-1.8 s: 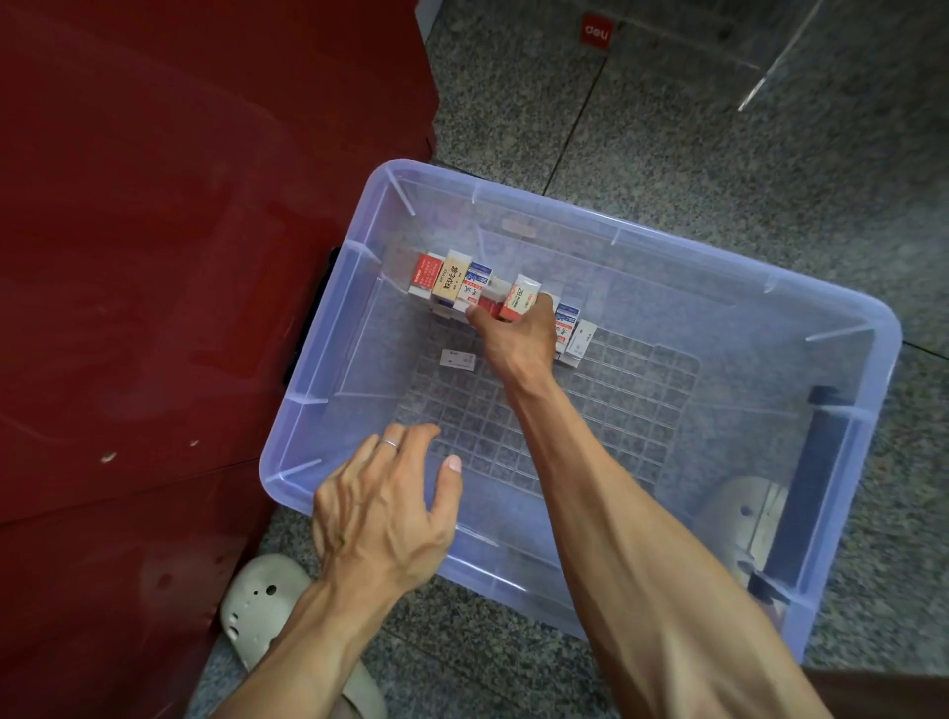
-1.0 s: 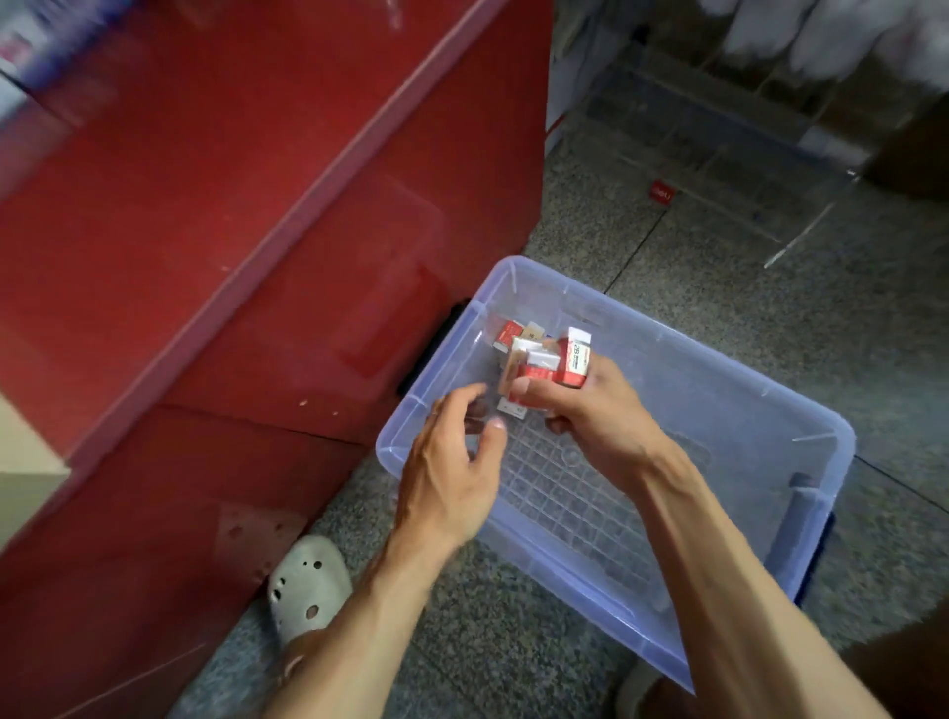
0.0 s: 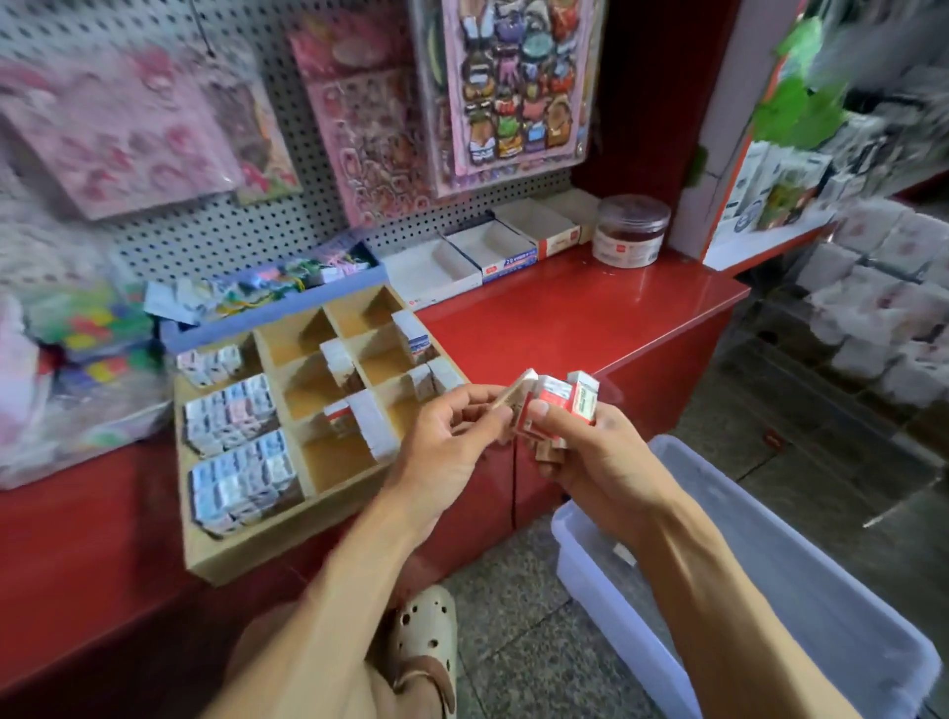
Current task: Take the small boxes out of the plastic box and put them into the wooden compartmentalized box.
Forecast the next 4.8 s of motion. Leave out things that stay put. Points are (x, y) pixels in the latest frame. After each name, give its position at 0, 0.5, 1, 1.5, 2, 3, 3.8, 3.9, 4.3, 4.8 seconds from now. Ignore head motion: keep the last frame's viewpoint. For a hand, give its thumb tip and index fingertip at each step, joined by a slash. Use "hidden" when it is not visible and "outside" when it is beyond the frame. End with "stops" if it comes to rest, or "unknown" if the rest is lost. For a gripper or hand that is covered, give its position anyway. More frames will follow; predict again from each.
small tan eraser box: (513, 396) (357, 341) (331, 359) (339, 362) (339, 366) (338, 376) stops
small red and white eraser box: (546, 405) (426, 350) (437, 354) (426, 360) (415, 378) (342, 420) stops
small white and red eraser box: (583, 396) (463, 339) (467, 343) (458, 346) (447, 363) (463, 375) (410, 386) (410, 388) (333, 389) (336, 429)
small tan eraser box: hidden hidden hidden hidden hidden (452, 392) (437, 422) (440, 422) (432, 400) (452, 401)
small tan eraser box: hidden hidden hidden hidden hidden hidden hidden hidden (416, 415) (435, 419)
left hand: (510, 408)/(519, 394) (337, 345)/(344, 331) (330, 350)/(335, 327) (357, 377)/(336, 362) (377, 337)/(377, 345) (351, 425)/(342, 397) (390, 378)/(401, 378) (390, 388)/(399, 378) (313, 392)/(320, 363) (337, 438)/(346, 420)
right hand: (519, 409)/(512, 409) (399, 343)/(400, 339) (412, 350)/(411, 344) (403, 347)/(406, 358) (392, 383)/(395, 376) (455, 372)/(417, 367) (396, 378)/(390, 392) (411, 366)/(389, 391) (424, 394)/(397, 392) (444, 393)/(431, 381)

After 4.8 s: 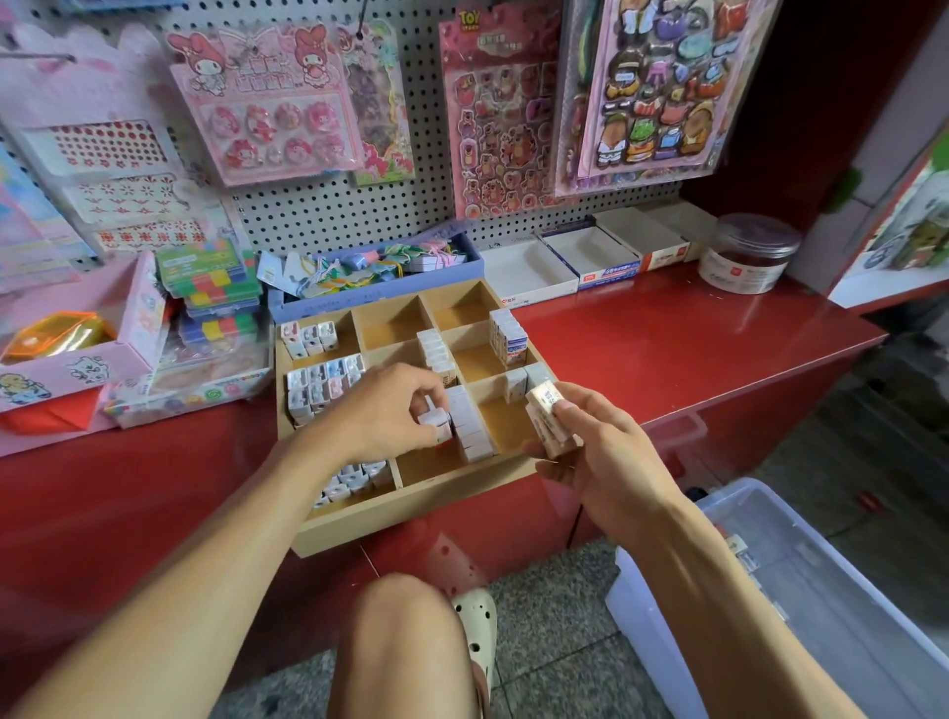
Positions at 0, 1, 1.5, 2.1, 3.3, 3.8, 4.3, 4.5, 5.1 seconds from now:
small tan eraser box: (552, 412) (504, 392) (424, 367) (447, 377) (444, 378) (444, 378) hidden hidden hidden
small tan eraser box: (540, 430) (505, 415) (527, 361) (519, 363) (410, 344) stops
left hand: (436, 433)/(447, 416) (487, 402)/(489, 374) (418, 370)/(430, 336) (446, 373)/(444, 369) (409, 342)/(418, 334) (412, 346)/(406, 320) (506, 377)/(513, 372) (610, 460)/(617, 459) (738, 604)/(738, 600)
right hand: (553, 405)/(539, 389) (513, 385)/(499, 391) (527, 356)/(527, 356) (525, 359)/(522, 353) (627, 375)/(618, 367) (644, 387)/(633, 377) (761, 452)/(749, 436) (850, 531)/(838, 517) (919, 715)/(912, 705)

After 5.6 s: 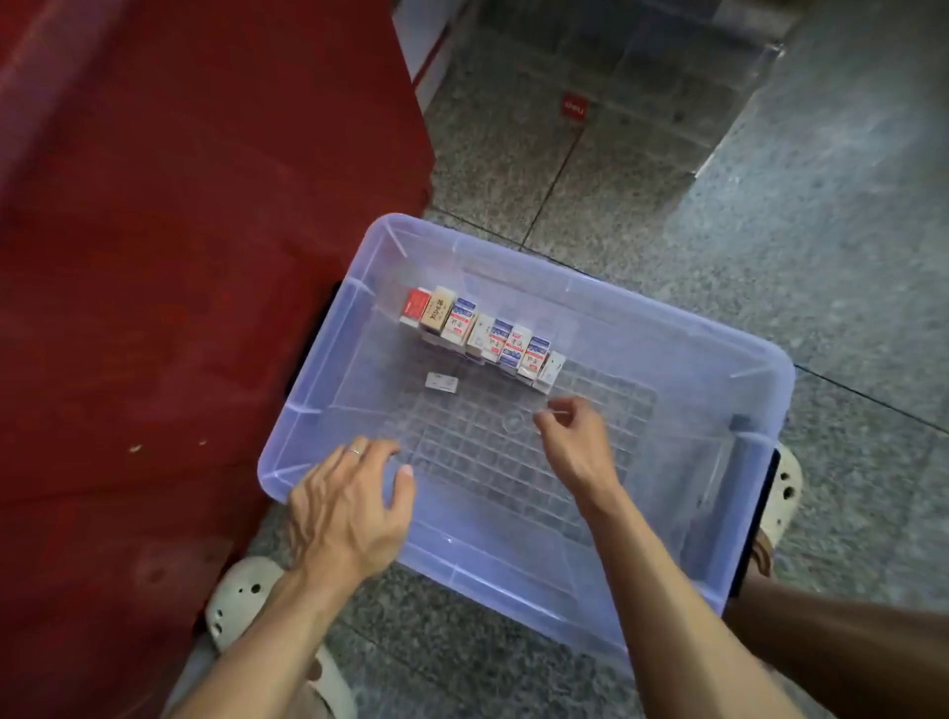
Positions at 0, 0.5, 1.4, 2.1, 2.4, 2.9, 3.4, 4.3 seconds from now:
small blue and white eraser box: hidden hidden hidden hidden (490, 366) (353, 561) hidden hidden
small red and white eraser box: hidden hidden hidden hidden (501, 366) (368, 593) hidden hidden
small tan eraser box: hidden hidden hidden hidden (514, 368) (409, 558) hidden hidden
small blue and white eraser box: (515, 345) (515, 345) (514, 334) (519, 333) (532, 366) (450, 553) hidden hidden
small blue and white eraser box: (534, 356) (534, 356) (532, 340) (543, 340) (555, 378) (507, 592) hidden hidden
left hand: (405, 471)/(397, 465) (398, 470)/(391, 461) (400, 470)/(393, 460) (398, 470)/(391, 459) (405, 470)/(392, 456) (269, 514)/(271, 490) unknown
right hand: (534, 414)/(541, 408) (500, 336)/(537, 374) (491, 337)/(504, 351) (505, 342)/(515, 341) (507, 380)/(506, 364) outside/(398, 480) unknown

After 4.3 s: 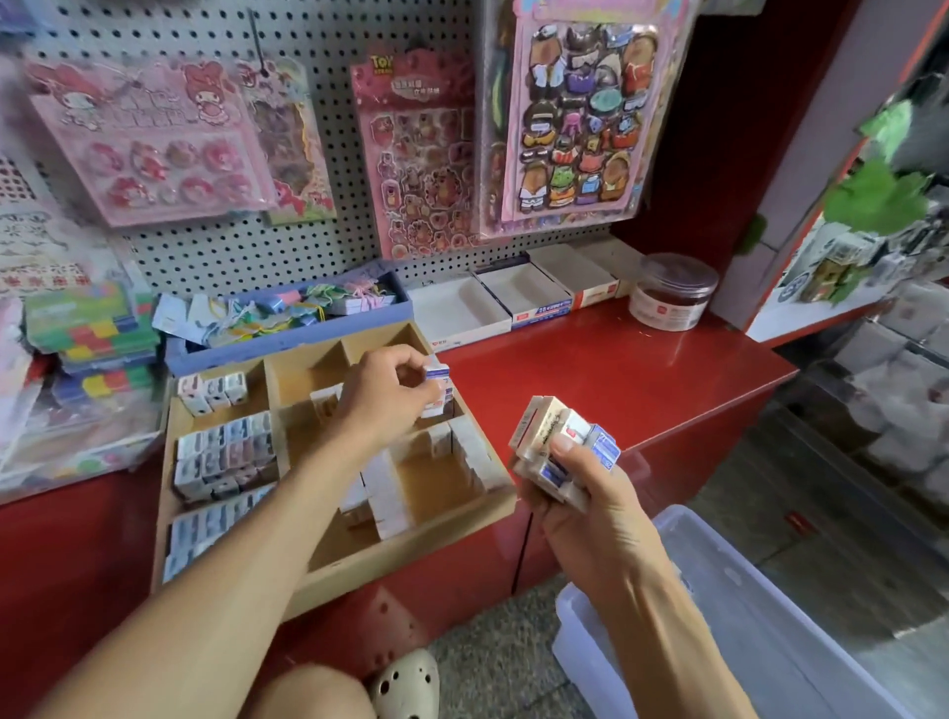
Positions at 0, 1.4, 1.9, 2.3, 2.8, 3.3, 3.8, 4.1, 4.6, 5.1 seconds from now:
small red and white eraser box: (526, 424) (436, 424) (366, 465) (329, 513) (356, 513) (358, 518) stops
small tan eraser box: (541, 430) (452, 429) (425, 461) (408, 471) (415, 503) (425, 478) (434, 455) (321, 407) stops
small blue and white eraser box: hidden hidden hidden hidden (470, 463) (557, 461) (531, 460) (466, 434) (453, 432) (432, 444)
small blue and white eraser box: (572, 431) (486, 422) (486, 450) (473, 462) (504, 454) (592, 455) (567, 453) (508, 425) (497, 422) (478, 429)
small blue and white eraser box: (601, 448) (518, 437) (514, 476) (496, 488) (529, 482) (623, 485) (598, 477) (535, 449) (521, 444) (503, 448)
left hand: (442, 385)/(437, 377) (434, 419)/(459, 404) (353, 452)/(378, 435) (314, 506)/(326, 491) (357, 517)/(362, 497) (450, 497)/(436, 460) (438, 447)/(437, 441) (324, 399)/(328, 383) (327, 404)/(328, 395) (439, 412)/(433, 406)
right hand: (556, 455)/(528, 426) (455, 440)/(438, 412) (441, 462)/(440, 439) (437, 467)/(430, 445) (466, 463)/(455, 456) (556, 462)/(551, 447) (524, 460)/(533, 446) (479, 431)/(470, 421) (468, 430)/(456, 419) (454, 440)/(440, 429)

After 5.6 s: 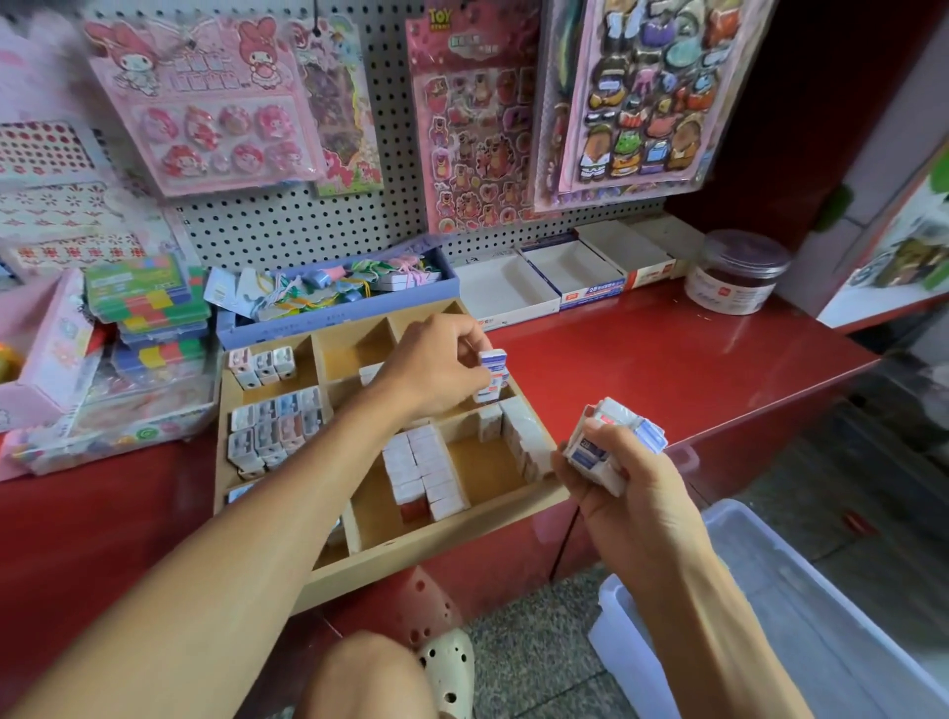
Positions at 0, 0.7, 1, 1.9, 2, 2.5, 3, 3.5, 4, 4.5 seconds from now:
small blue and white eraser box: (611, 417) (634, 427) (598, 427) (528, 432) (532, 430) (530, 441) (473, 384) (466, 364) (460, 358) hidden
small red and white eraser box: hidden hidden hidden hidden hidden hidden (583, 439) (584, 427) (582, 426) (565, 431)
small blue and white eraser box: hidden hidden hidden hidden hidden hidden (614, 427) (612, 412) (614, 407) (599, 411)
small blue and white eraser box: (649, 436) (665, 449) (636, 447) (599, 446) (601, 447) (610, 454) (633, 447) (631, 432) (632, 426) (619, 435)
left hand: (491, 376)/(490, 366) (502, 371)/(495, 367) (565, 389)/(570, 397) (518, 404)/(532, 406) (516, 401)/(532, 402) (520, 405)/(536, 404) (465, 363)/(474, 357) (467, 345)/(468, 333) (460, 356)/(462, 329) (472, 323)/(475, 319)
right hand: (584, 424)/(588, 415) (594, 432)/(595, 418) (569, 432)/(557, 422) (537, 422)/(537, 416) (548, 423)/(536, 421) (548, 434)/(553, 426) (562, 421)/(582, 407) (565, 407)/(580, 396) (564, 406)/(580, 392) (549, 426)/(568, 401)

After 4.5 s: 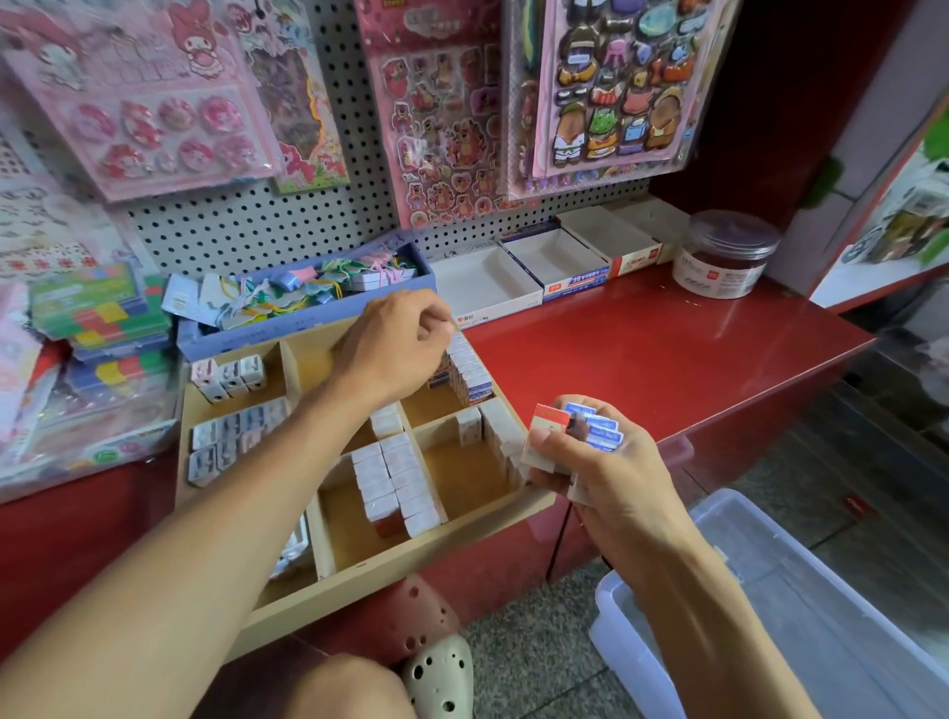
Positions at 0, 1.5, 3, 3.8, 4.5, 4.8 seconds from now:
small red and white eraser box: (546, 434) (388, 507) (387, 524) stops
small blue and white eraser box: (580, 412) (481, 492) (480, 389) hidden hidden hidden
small white eraser box: hidden hidden (576, 440) (470, 426) (473, 425) hidden
small blue and white eraser box: (602, 437) (557, 504) (628, 445) (623, 481) (586, 483) (584, 447)
left hand: (445, 322)/(448, 317) (385, 493)/(383, 492) (489, 361)/(490, 360) (467, 426)/(470, 411) (483, 436)/(475, 400) (564, 450)/(551, 443)
right hand: (525, 431)/(547, 402) (475, 492)/(474, 489) (567, 425)/(562, 427) (630, 398)/(590, 439) (586, 471)/(572, 452) (575, 432)/(567, 432)

